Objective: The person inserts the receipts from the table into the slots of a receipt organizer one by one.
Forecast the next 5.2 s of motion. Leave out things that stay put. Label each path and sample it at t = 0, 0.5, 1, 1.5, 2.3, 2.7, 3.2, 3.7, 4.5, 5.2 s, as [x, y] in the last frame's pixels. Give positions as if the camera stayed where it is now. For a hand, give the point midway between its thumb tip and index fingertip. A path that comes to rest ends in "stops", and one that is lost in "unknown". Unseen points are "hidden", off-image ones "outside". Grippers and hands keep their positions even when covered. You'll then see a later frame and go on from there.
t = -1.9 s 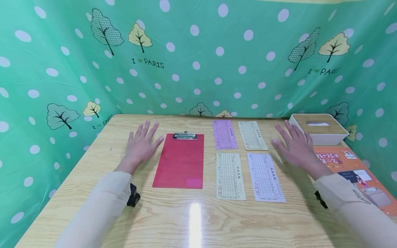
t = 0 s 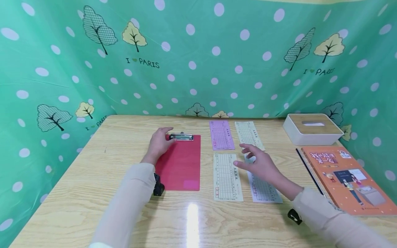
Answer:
red clipboard: [177, 163] [177, 163] [177, 162] [178, 163] [180, 165] [180, 166] [181, 167] [182, 167] stops
left hand: [171, 134] [172, 135] [173, 136] [175, 137] [179, 140] stops
right hand: [236, 153] [234, 164] [233, 172] [233, 173] [232, 174] [232, 174] [232, 174] [232, 174] [232, 174] [231, 170]

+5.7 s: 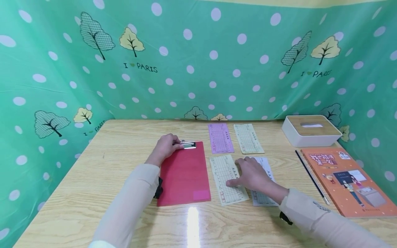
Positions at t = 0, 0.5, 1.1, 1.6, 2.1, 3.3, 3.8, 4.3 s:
red clipboard: [184, 174] [184, 174] [184, 173] [184, 173] [183, 174] [185, 182] stops
pale yellow receipt: [228, 180] [228, 179] [228, 178] [225, 169] [211, 163] [190, 168] [189, 168] [187, 166]
right hand: [230, 174] [229, 174] [227, 175] [229, 163] [214, 158] [192, 160] [193, 165] [193, 164]

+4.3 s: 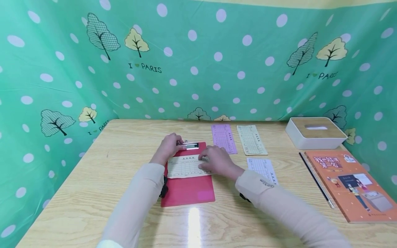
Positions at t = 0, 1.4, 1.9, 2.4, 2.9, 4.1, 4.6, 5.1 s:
pale yellow receipt: [190, 166] [187, 156] stops
right hand: [196, 164] [196, 150] [196, 147] [195, 148] [196, 148] [206, 144] [224, 139] [244, 143]

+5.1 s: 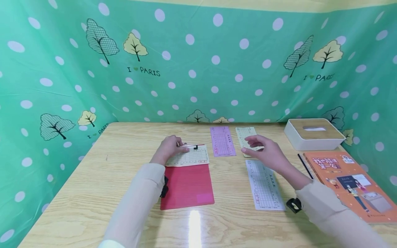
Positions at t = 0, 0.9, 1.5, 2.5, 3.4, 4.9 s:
red clipboard: [187, 177] [186, 177] [186, 177] [186, 177] [187, 177] [188, 186]
bluish white receipt: [264, 185] [264, 185] [264, 185] [260, 185] [250, 171] [190, 167]
right hand: [243, 145] [269, 174] [268, 183] [270, 187] [261, 167] [201, 162]

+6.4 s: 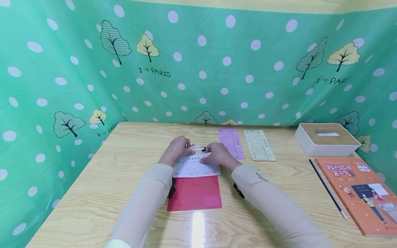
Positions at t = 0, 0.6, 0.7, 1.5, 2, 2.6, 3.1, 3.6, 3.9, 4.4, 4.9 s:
bluish white receipt: [197, 166] [197, 166] [197, 166] [195, 162] [194, 160] stops
right hand: [201, 160] [202, 159] [202, 159] [202, 157] [202, 155] [202, 154] [206, 152] [213, 150] [216, 148] [229, 144] [238, 146]

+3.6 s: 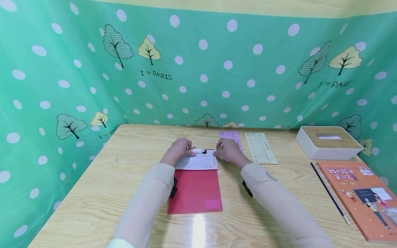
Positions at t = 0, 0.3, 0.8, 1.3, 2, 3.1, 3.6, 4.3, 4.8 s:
purple receipt: [233, 137] [233, 137] [233, 137] [233, 137] [233, 137] [232, 146] stops
right hand: [214, 153] [217, 151] [230, 146] [239, 149] [235, 157] [238, 152] [236, 154] [241, 149] [242, 146]

